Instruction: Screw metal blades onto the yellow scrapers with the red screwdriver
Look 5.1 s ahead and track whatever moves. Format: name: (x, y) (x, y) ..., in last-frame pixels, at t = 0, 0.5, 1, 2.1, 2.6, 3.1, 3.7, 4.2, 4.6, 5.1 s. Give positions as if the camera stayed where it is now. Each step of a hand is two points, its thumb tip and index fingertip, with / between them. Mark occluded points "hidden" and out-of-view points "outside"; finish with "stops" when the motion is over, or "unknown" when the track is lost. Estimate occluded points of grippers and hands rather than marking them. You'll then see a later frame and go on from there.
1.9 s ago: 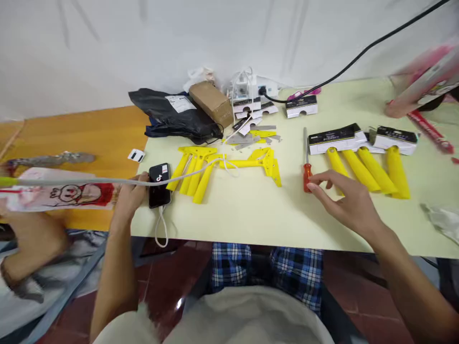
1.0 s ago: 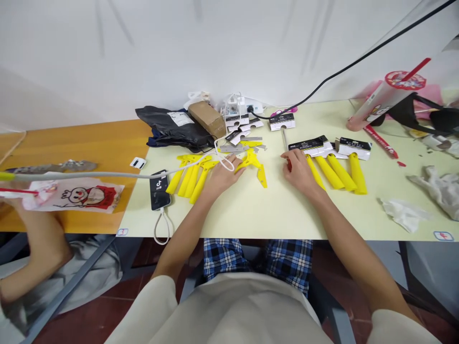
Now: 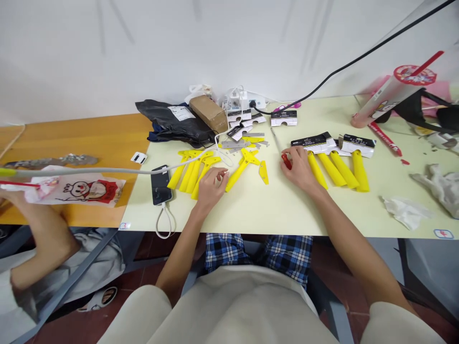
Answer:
yellow scraper: (240, 170) (242, 173) (242, 172) (258, 176) (261, 180) (258, 183) (257, 185) (257, 182) (256, 182) (255, 178)
metal blade: hidden hidden hidden (244, 139) (265, 141) (252, 155) (252, 161) (256, 158) (252, 158) (253, 156)
left hand: (227, 174)/(227, 171) (235, 197)/(238, 191) (237, 161)/(240, 155) (244, 164)/(244, 164) (248, 166)/(243, 156) (250, 167)/(242, 152) (249, 158)/(246, 157) (248, 156)/(244, 155) (247, 156)/(244, 155) (231, 167)/(230, 164)
right hand: (283, 162)/(281, 154) (284, 164)/(281, 156) (286, 161)/(282, 151) (248, 142)/(256, 143) (271, 147)/(274, 149) (261, 156)/(265, 158) (257, 161)/(263, 162) (269, 146)/(263, 155) (258, 160)/(261, 157) (259, 158)/(264, 155)

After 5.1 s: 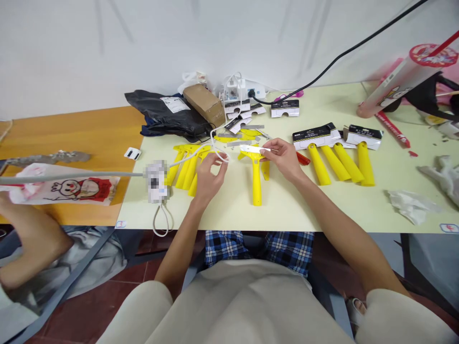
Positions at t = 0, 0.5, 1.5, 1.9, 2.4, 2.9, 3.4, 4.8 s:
yellow scraper: (256, 176) (256, 176) (256, 176) (242, 189) (255, 198) (251, 204) stops
metal blade: (252, 149) (256, 144) (244, 163) (239, 170) (238, 181) (235, 186) (248, 180) (247, 180)
yellow clamp plate: (265, 169) (265, 169) (265, 169) (265, 169) (265, 169) (266, 167) (267, 163) (251, 155)
left hand: (229, 161)/(228, 159) (166, 192)/(156, 192) (222, 192)/(224, 182) (236, 188)/(239, 171) (233, 191)/(240, 178) (227, 196)/(231, 186) (238, 189)/(246, 178) (253, 156)/(252, 152)
right hand: (258, 151)/(264, 148) (265, 145)/(270, 145) (250, 164)/(247, 164) (244, 171)/(240, 168) (244, 174)/(241, 172) (258, 172)/(258, 159) (259, 171)/(264, 161) (258, 151)/(266, 152)

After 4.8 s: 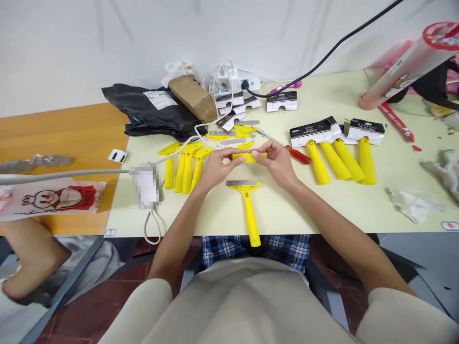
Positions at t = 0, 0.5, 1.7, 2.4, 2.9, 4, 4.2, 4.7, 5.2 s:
yellow scraper: (250, 212) (248, 212) (259, 180) (261, 174) (265, 173) (269, 176) (271, 176) (291, 166) (306, 169)
metal blade: (242, 183) (241, 182) (243, 157) hidden hidden (245, 160) (245, 160) hidden hidden
yellow clamp plate: (245, 157) (223, 144) (251, 157) (252, 151) (254, 151) (255, 151) (257, 150) (287, 135) (301, 136)
left hand: (247, 157)/(246, 152) (233, 152)/(229, 140) (247, 164)/(245, 156) (244, 159)/(242, 152) (243, 156)/(240, 150) (244, 154)/(235, 153) (241, 151)/(234, 153) (274, 130)/(267, 126) (290, 133)/(284, 124)
right hand: (252, 152)/(261, 152) (248, 200)/(248, 181) (249, 164)/(252, 158) (250, 154)/(251, 151) (250, 155)/(251, 155) (250, 165)/(252, 151) (254, 158)/(258, 149) (285, 140)/(287, 123) (298, 140)/(300, 131)

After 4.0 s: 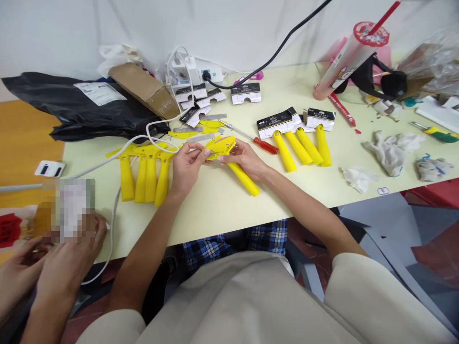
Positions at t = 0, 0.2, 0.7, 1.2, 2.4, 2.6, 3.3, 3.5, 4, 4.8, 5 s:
yellow scraper: (237, 170) (239, 169) (256, 157) (270, 159) (234, 173) (235, 173) (234, 177) stops
yellow clamp plate: (222, 145) (224, 144) (252, 126) (265, 126) (233, 141) (233, 143) (233, 145) (230, 147) (226, 150) stops
left hand: (211, 150)/(203, 150) (208, 147)/(202, 150) (237, 121)/(231, 119) (254, 125)/(248, 115) (220, 142)/(216, 136) (220, 143)/(220, 138) (222, 139)/(225, 146) (224, 143)/(224, 147) (92, 225)/(100, 215) (67, 227)/(78, 226) (65, 227)/(89, 221)
right hand: (219, 161)/(219, 146) (220, 153)/(226, 143) (248, 131)/(250, 114) (261, 130)/(263, 121) (226, 144)/(231, 138) (225, 144)/(229, 139) (223, 153)/(228, 142) (224, 159)/(230, 142) (232, 141)/(231, 140) (235, 132)/(226, 142) (234, 136)/(226, 137)

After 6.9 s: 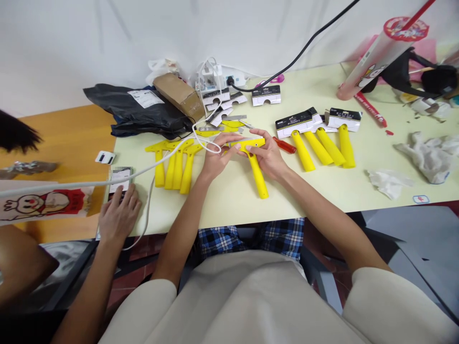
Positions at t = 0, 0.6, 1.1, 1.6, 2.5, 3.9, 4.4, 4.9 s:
yellow scraper: (255, 168) (255, 169) (258, 163) (257, 159) (259, 159) (250, 171) stops
yellow clamp plate: (250, 143) (250, 144) (254, 138) (251, 135) (257, 133) (238, 151) (238, 148) (239, 146)
left hand: (115, 201)/(124, 191) (108, 205)/(119, 197) (116, 199)/(130, 198) (233, 140)/(234, 142) (236, 149)/(241, 141) (240, 156)/(240, 145) (236, 153)/(237, 145) (236, 150)/(229, 143)
right hand: (246, 147)/(253, 132) (244, 148)/(253, 131) (251, 140)/(260, 124) (248, 143)/(255, 135) (253, 138)/(265, 131) (244, 144)/(249, 145) (244, 148)/(247, 145) (248, 141)/(257, 141)

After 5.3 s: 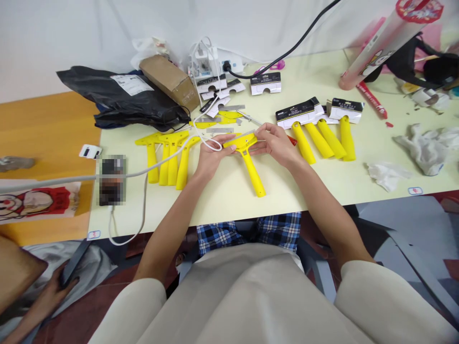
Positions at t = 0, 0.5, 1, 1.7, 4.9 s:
yellow scraper: (250, 166) (251, 166) (249, 162) (253, 162) (259, 145)
right hand: (251, 133)/(259, 134) (248, 132)/(256, 135) (240, 142)/(241, 148) (237, 142)/(242, 158) (256, 150)/(252, 137)

